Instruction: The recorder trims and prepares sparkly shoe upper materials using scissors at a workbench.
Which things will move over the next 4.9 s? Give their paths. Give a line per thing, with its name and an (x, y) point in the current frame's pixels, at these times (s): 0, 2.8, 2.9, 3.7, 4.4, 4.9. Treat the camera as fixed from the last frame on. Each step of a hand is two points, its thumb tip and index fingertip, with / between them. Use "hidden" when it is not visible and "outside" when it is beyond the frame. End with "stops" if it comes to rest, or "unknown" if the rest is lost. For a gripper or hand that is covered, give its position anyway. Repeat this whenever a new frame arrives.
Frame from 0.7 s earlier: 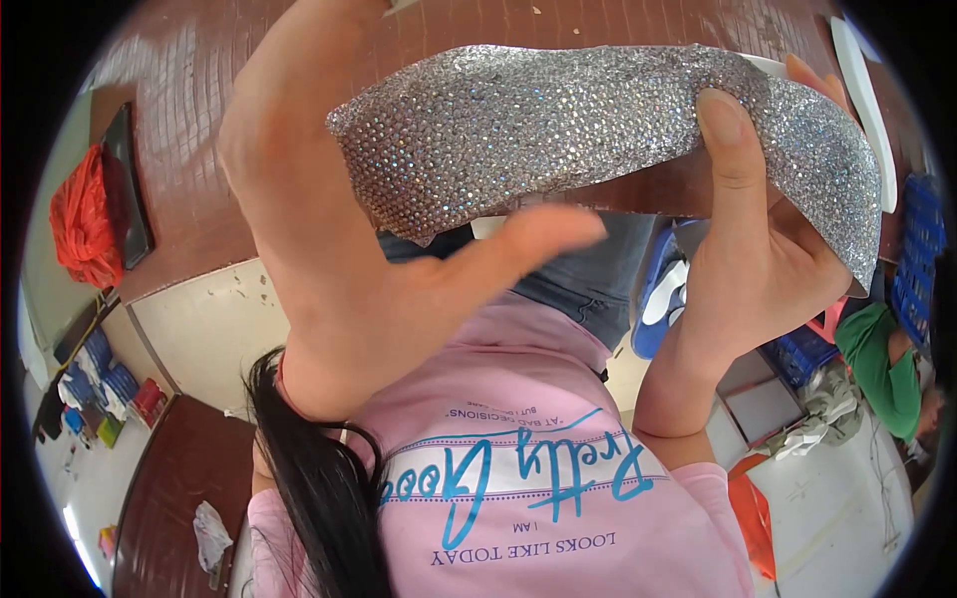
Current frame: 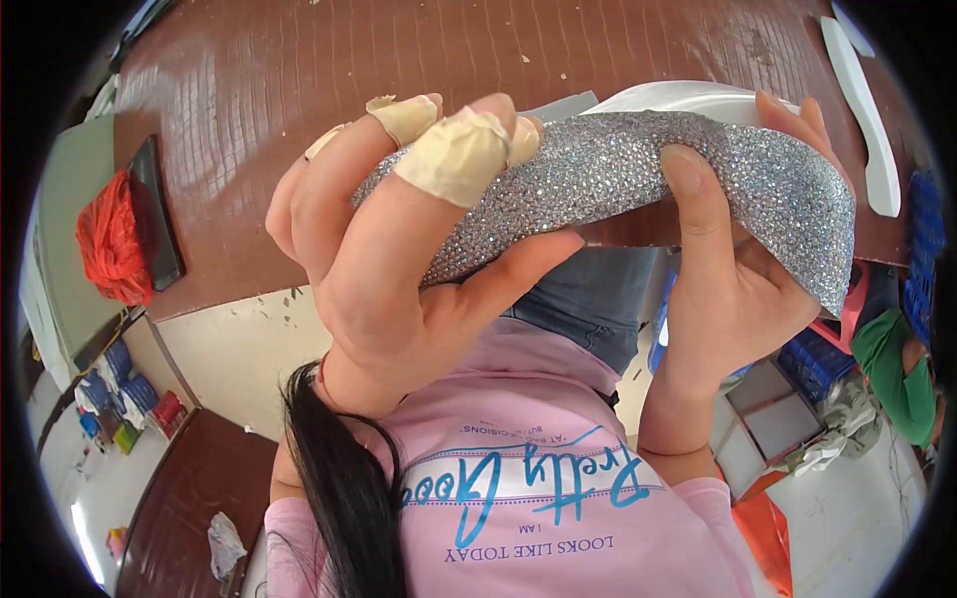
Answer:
silver rhinestone strip: (598, 164) (648, 156) (649, 152) (645, 144) (655, 247) (702, 200)
white shoe sole: (650, 99) hidden hidden hidden (656, 166) (719, 142)
left hand: (514, 225)/(496, 68) (578, 215)/(574, 130) (569, 214)/(570, 128) (560, 210)/(538, 40) (549, 206)/(490, 34) (604, 209)/(514, 21)
right hand: (682, 153)/(773, 106) (695, 151)/(762, 109) (700, 144)/(771, 113) (685, 142)/(744, 90) (742, 212)/(825, 167) (770, 200)/(839, 156)

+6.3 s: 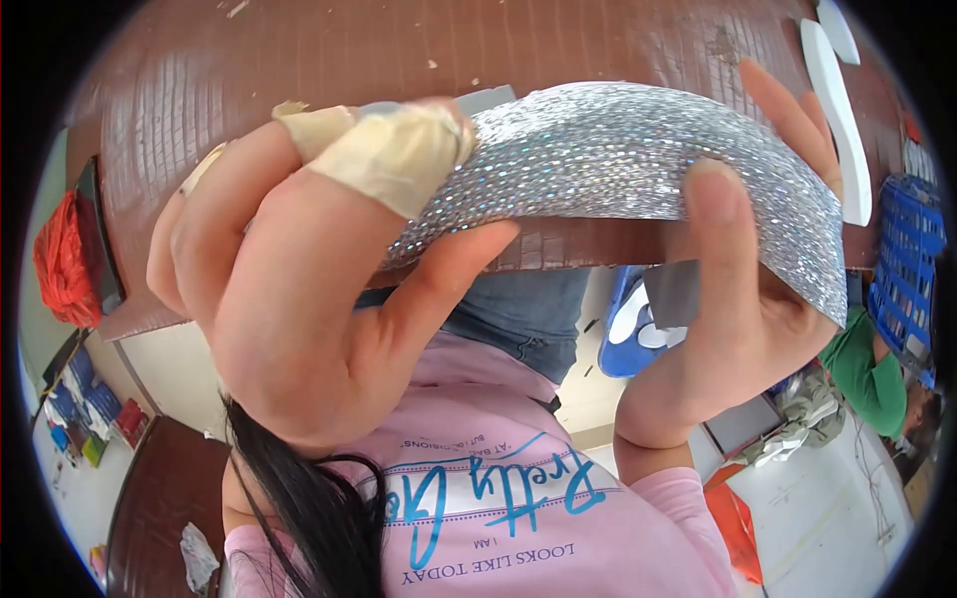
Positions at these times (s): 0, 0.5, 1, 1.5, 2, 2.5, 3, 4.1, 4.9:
silver rhinestone strip: (591, 152) (652, 176) (654, 186) (625, 250) (666, 218) (637, 197) (660, 170) (655, 156) (668, 190)
white shoe sole: (617, 109) (630, 115) (620, 142) (610, 168) (617, 144) (579, 140) hidden hidden hidden
left hand: (436, 224)/(406, 102) (479, 250)/(535, 166) (497, 243)/(541, 139) (500, 266)/(543, 173) (520, 253)/(555, 165) (550, 262)/(576, 185) (574, 248)/(616, 102) (591, 124)/(632, 27) (546, 211)/(600, 130)
right hand: (730, 175)/(778, 105) (692, 217)/(774, 137) (741, 312)/(767, 150) (681, 307)/(761, 285) (771, 282)/(803, 207) (788, 208)/(795, 164) (765, 181)/(784, 160) (760, 170)/(781, 149) (803, 221)/(831, 178)

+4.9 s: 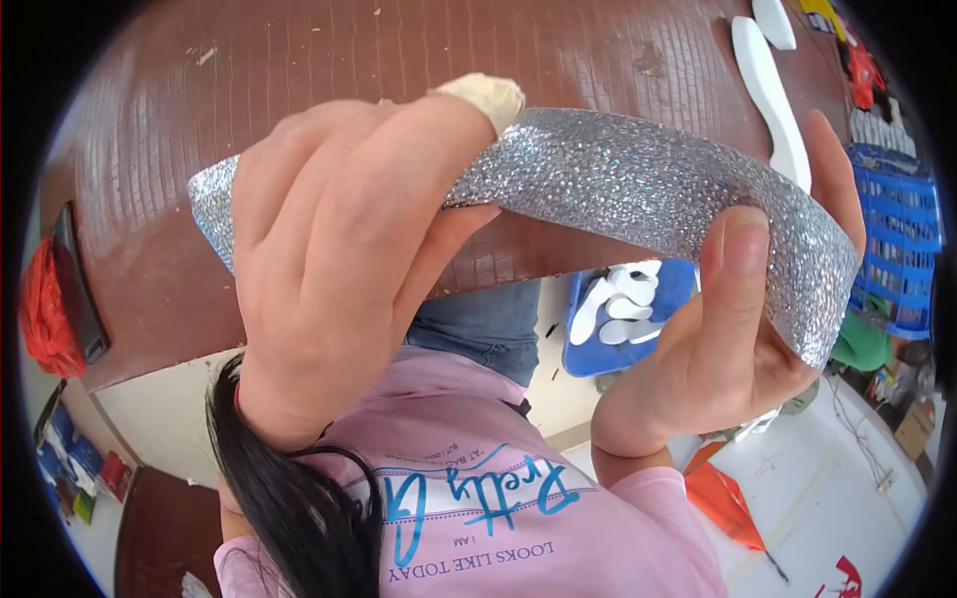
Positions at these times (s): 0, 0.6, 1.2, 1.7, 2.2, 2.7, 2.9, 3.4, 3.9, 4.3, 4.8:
silver rhinestone strip: (576, 167) (565, 172) (571, 158) (549, 160) (531, 158) (588, 143) (600, 142) (598, 139) (652, 134) (632, 142) (660, 120)
white shoe sole: hidden (525, 119) hidden hidden hidden hidden hidden hidden hidden hidden (669, 172)
left hand: (463, 209)/(487, 117) (480, 236)/(489, 142) (476, 226)/(519, 184) (470, 186)/(513, 108) (423, 188)/(441, 70) (433, 133)/outside (483, 181)/(530, 68) (533, 176)/(571, 51) (536, 153)/(629, 58) (517, 181)/(590, 83) (533, 154)/(591, 77)
right hand: (731, 178)/(758, 131) (700, 172)/(723, 144) (697, 166)/(719, 147) (685, 152)/(708, 134) (693, 154)/(713, 134) (680, 146)/(701, 127) (691, 149)/(708, 127) (692, 142)/(698, 111) (722, 142)/(733, 106) (722, 169)/(731, 126) (742, 131)/(728, 99)

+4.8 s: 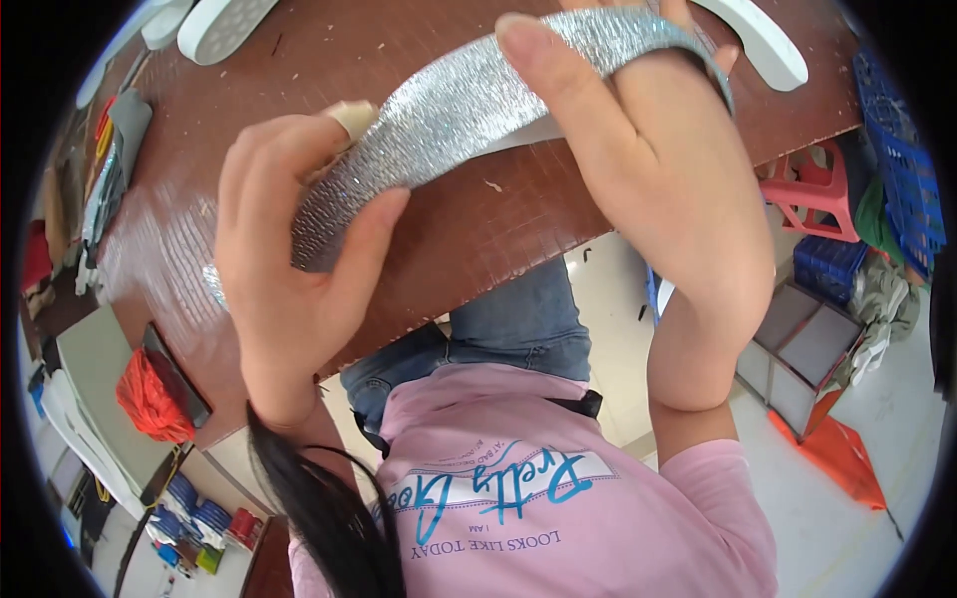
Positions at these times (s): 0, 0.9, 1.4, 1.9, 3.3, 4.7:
silver rhinestone strip: (456, 108) (441, 178) (431, 174) (441, 191) (442, 159) (501, 152)
white shoe sole: (516, 139) (391, 150) (400, 152) (409, 155) hidden (465, 123)
left hand: (386, 200)/(357, 134) (395, 239)/(328, 158) (405, 242)/(344, 155) (409, 246)/(360, 170) (414, 213)/(373, 142) (460, 210)/(423, 133)
right hand: (537, 51)/(551, 21) (606, 117)/(607, 60) (657, 124)/(632, 81) (705, 169)/(687, 139) (582, 119)/(574, 103) (627, 130)/(610, 114)

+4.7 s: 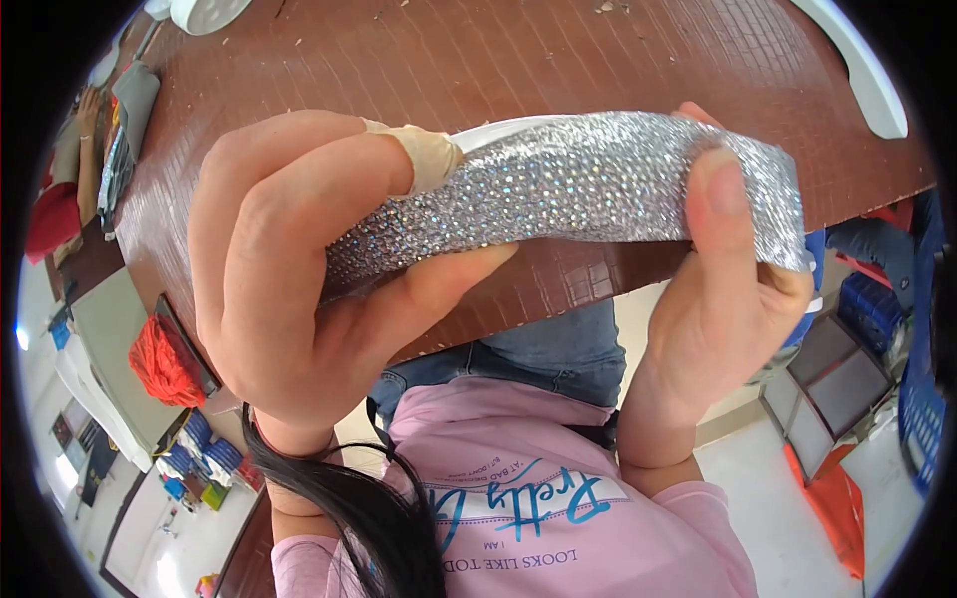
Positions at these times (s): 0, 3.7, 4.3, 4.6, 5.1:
silver rhinestone strip: (546, 182) outside outside outside outside
white shoe sole: (493, 132) (126, 583) (123, 588) (129, 586) (113, 560)
left hand: (481, 254)/(416, 156) outside/(134, 563) (245, 582)/(129, 570) (239, 542)/(131, 557) (236, 558)/(117, 546)

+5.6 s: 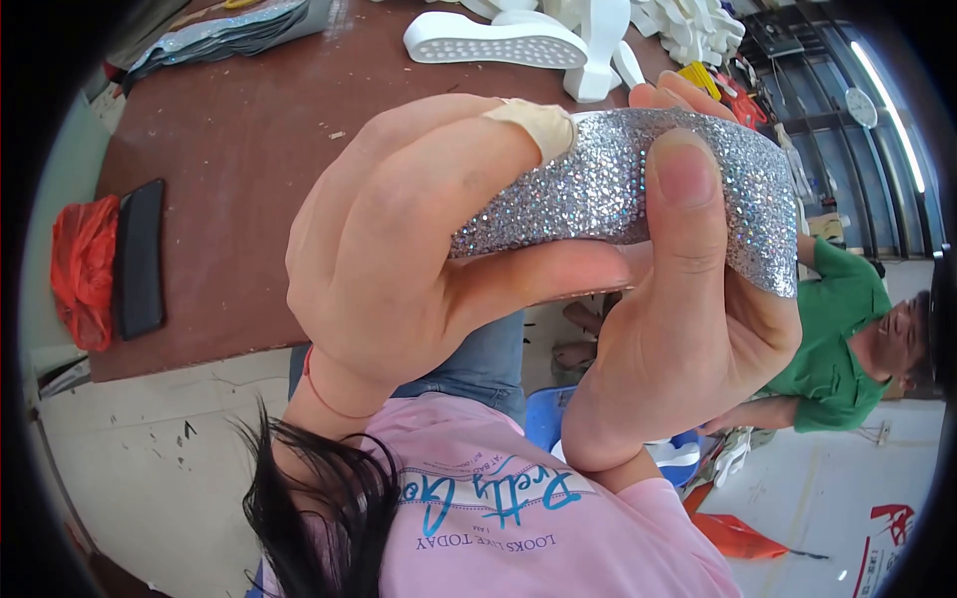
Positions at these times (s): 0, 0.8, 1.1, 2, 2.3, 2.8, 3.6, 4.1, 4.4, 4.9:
silver rhinestone strip: (591, 182) (570, 197) (571, 201) (609, 212) (596, 219) (572, 195) (574, 198) (595, 211) (581, 198) (578, 194)
white shoe sole: (583, 150) (550, 131) (561, 134) (585, 150) (578, 157) (554, 125) (544, 139) (564, 141) hidden hidden
left hand: (586, 290)/(546, 127) (549, 289)/(488, 158) (551, 284)/(506, 153) (507, 225)/(512, 171) (507, 230)/(513, 168) (581, 285)/(522, 138) (517, 232)/(496, 154) (503, 230)/(501, 161) (509, 230)/(503, 149) (565, 266)/(531, 141)
right hand: (686, 172)/(688, 117) (702, 177)/(668, 115) (696, 189)/(671, 124) (763, 186)/(749, 137) (723, 172)/(713, 143) (681, 122)/(691, 95) (699, 124)/(715, 92) (749, 185)/(749, 140) (725, 150)/(703, 119) (690, 162)/(657, 127)

